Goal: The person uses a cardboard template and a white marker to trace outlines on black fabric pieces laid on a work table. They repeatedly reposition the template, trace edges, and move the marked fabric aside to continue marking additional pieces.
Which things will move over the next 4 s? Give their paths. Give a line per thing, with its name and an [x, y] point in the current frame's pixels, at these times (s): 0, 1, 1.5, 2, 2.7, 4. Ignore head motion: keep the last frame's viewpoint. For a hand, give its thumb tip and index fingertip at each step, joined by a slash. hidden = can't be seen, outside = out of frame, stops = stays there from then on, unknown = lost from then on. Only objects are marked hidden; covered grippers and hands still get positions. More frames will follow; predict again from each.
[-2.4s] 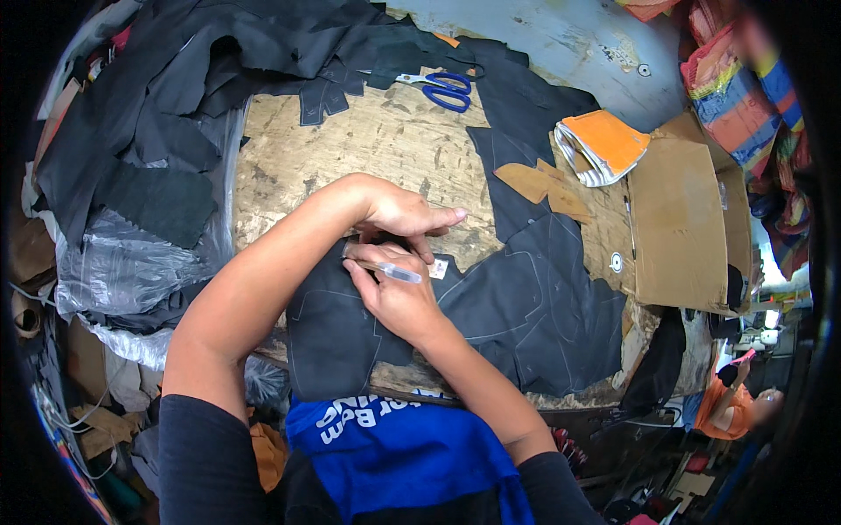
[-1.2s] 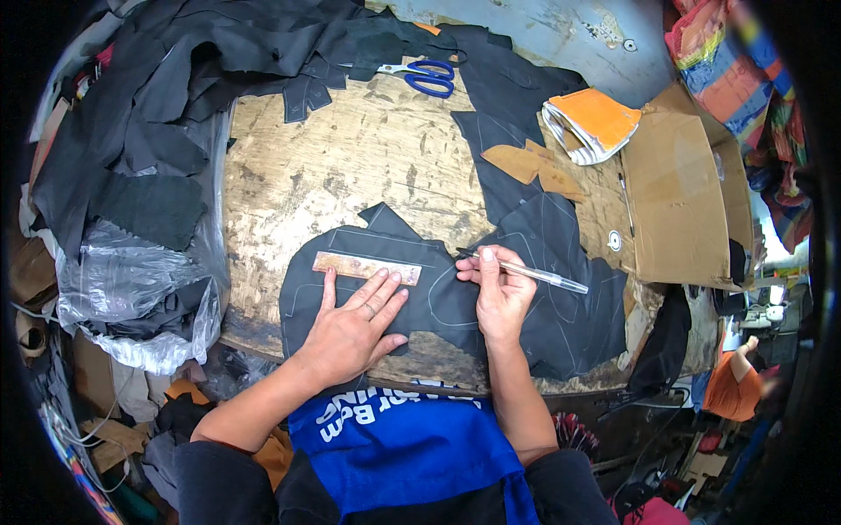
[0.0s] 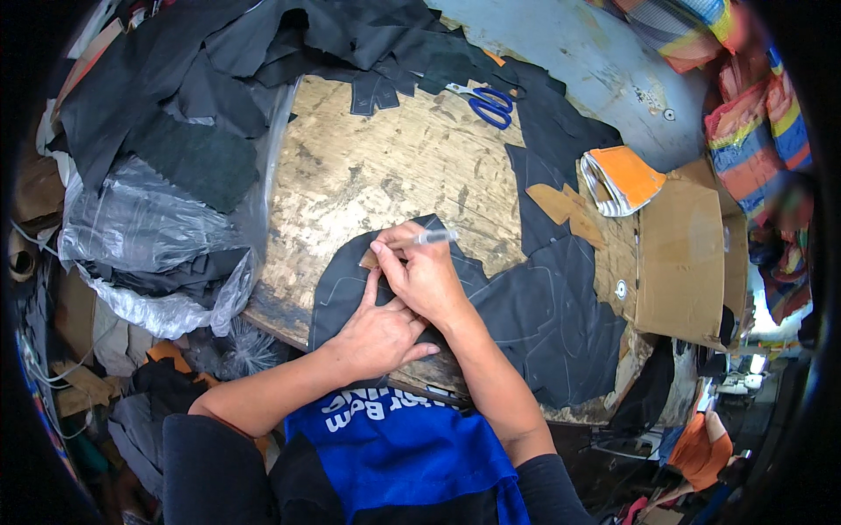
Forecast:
white marker pen with clear barrel: [420, 239] [467, 296] [433, 272] [490, 306] [502, 277] [524, 296]
rectangular cardboard strip template: [394, 262] [404, 273] stops
left hand: [433, 352]/[431, 305] [484, 248]/[449, 258] [484, 242]/[446, 258] [485, 246]/[433, 277] [428, 335]/[434, 289] [425, 353]/[432, 295]
right hand: [380, 246]/[383, 245] [410, 289]/[414, 281] [383, 272]/[385, 269] [446, 295]/[450, 297] [464, 282]/[466, 284] [483, 276]/[476, 271]

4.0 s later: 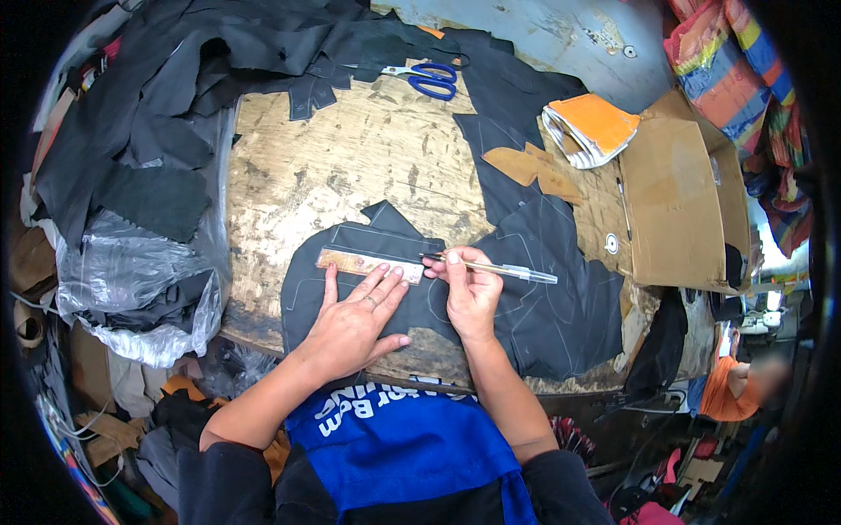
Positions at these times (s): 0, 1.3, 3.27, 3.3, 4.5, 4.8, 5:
white marker pen with clear barrel: [497, 268] [494, 247] [588, 361] [587, 360] [596, 306] [591, 299] [583, 302]
rectangular cardboard strip template: [369, 266] [370, 270] [605, 324] [605, 324] hidden hidden hidden
large black fabric piece with traced outlines: [463, 295] [463, 295] [399, 257] [396, 256] [407, 259] stops
left hand: [405, 343]/[402, 283] [402, 344]/[401, 292] [212, 227]/[204, 209] [213, 226]/[204, 208] [222, 248]/[227, 213] [228, 249]/[236, 218] [227, 252]/[235, 221]
right hand: [448, 254]/[442, 250] [442, 239]/[440, 242] [599, 334]/[608, 329] [599, 333]/[609, 329] [592, 278]/[606, 275] [578, 291]/[590, 282] [572, 298]/[585, 285]

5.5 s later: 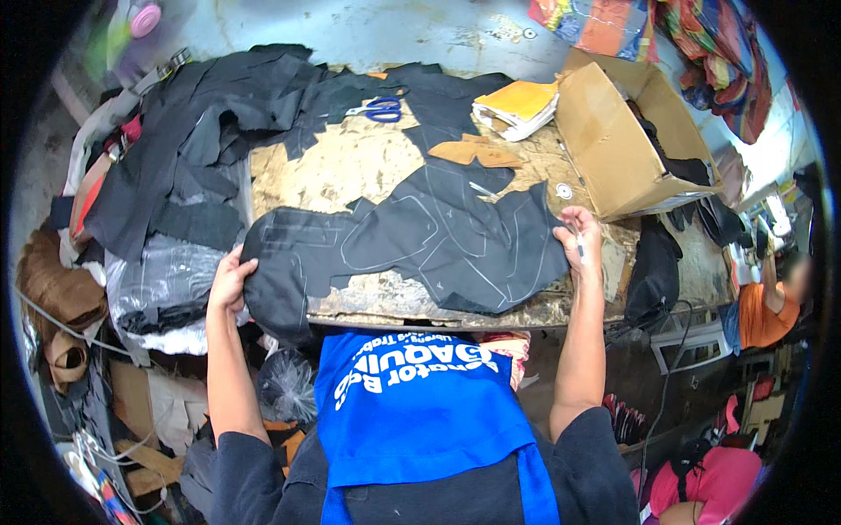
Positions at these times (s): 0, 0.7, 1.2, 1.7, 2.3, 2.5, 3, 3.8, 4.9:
white marker pen with clear barrel: [578, 241] [523, 259] [545, 267] [560, 272] [511, 256] [515, 246] [491, 209] [570, 270] [526, 252]
rectangular cardboard strip template: hidden [570, 259] [570, 259] [570, 259] [570, 259] [570, 259] [570, 259] [572, 262] [514, 204]
large black fabric piece with traced outlines: [401, 245] [422, 204] [683, 133] [664, 142] stops
long narrow black fabric piece: hidden [355, 234] [430, 268] [418, 272] [416, 242] [413, 242] [336, 223] [333, 193] [333, 193]
small rounded black fabric piece: [460, 160] [460, 160] [460, 160] [460, 160] [460, 160] [460, 160] [460, 160] [422, 117] [386, 184]
slim clear pen with dark tip: [484, 190] [484, 190] [484, 190] [484, 190] [484, 190] [484, 190] [465, 182] [512, 160] [512, 160]
tan wing-shaped cardboard template: [474, 152] [474, 152] [474, 152] [474, 152] [474, 152] [474, 152] [474, 152] [519, 151] [519, 151]
left hand: [258, 262]/[262, 241] [336, 252]/[359, 243] [377, 221]/[355, 219] [343, 235]/[351, 204] [340, 237]/[357, 201] [335, 245]/[354, 211] [260, 189]/[269, 161] [381, 117]/[378, 113] [350, 184]/[349, 183]
right hand: [552, 233]/[561, 212] [464, 220]/[482, 182] [716, 161]/[720, 178] [546, 237]/[554, 230] [491, 250]/[502, 231] [494, 239]/[504, 217] [489, 188]/[484, 179] [568, 254]/[584, 250] [526, 226]/[526, 217]

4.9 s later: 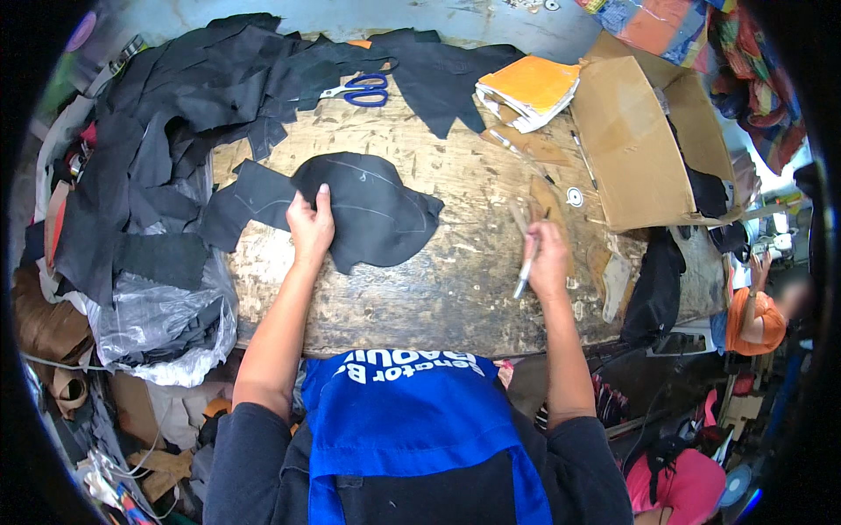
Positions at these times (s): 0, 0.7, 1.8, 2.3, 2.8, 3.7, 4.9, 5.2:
white marker pen with clear barrel: [527, 266] [487, 303] [444, 257] [426, 256] [516, 298] [443, 286] [500, 305] [500, 306]
rectangular cardboard strip template: [522, 226] [436, 271] [422, 279] [422, 280] [431, 284] [422, 281] [410, 318] [410, 319]
small rounded black fabric piece: [368, 210] [430, 252] stops
left hand: [327, 189]/[326, 184] [386, 235]/[365, 204] [445, 352]/[442, 313] [448, 357]/[445, 310] [445, 358]/[442, 305] [412, 219]/[425, 231] [408, 328]/[415, 306] [405, 329]/[410, 306]
right hand: [530, 236]/[531, 228] [458, 268]/[462, 258] [404, 270]/[406, 268] [399, 260]/[401, 257] [479, 290]/[480, 291] [403, 286]/[407, 277] [463, 295]/[463, 293] [462, 297]/[464, 294]

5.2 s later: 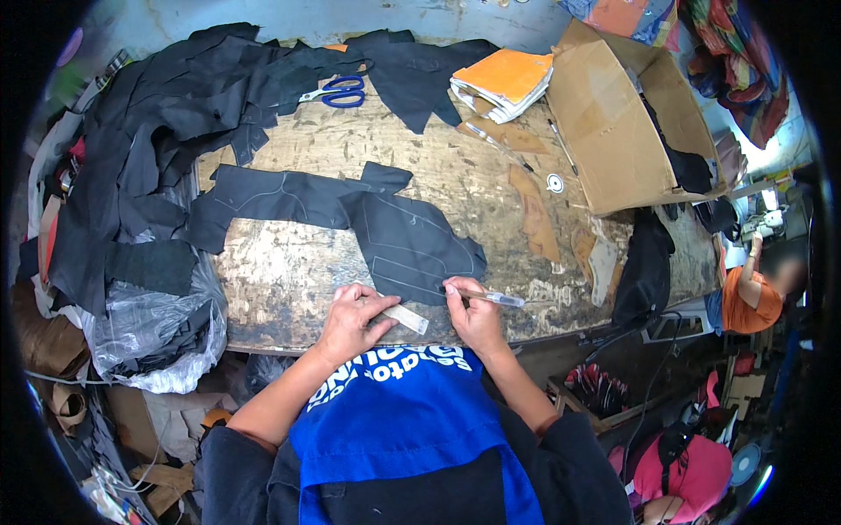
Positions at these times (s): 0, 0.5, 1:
white marker pen with clear barrel: [486, 295] [455, 273] [489, 261]
right hand: [447, 288]/[449, 285] [442, 255]/[456, 241] [446, 232]/[453, 210]

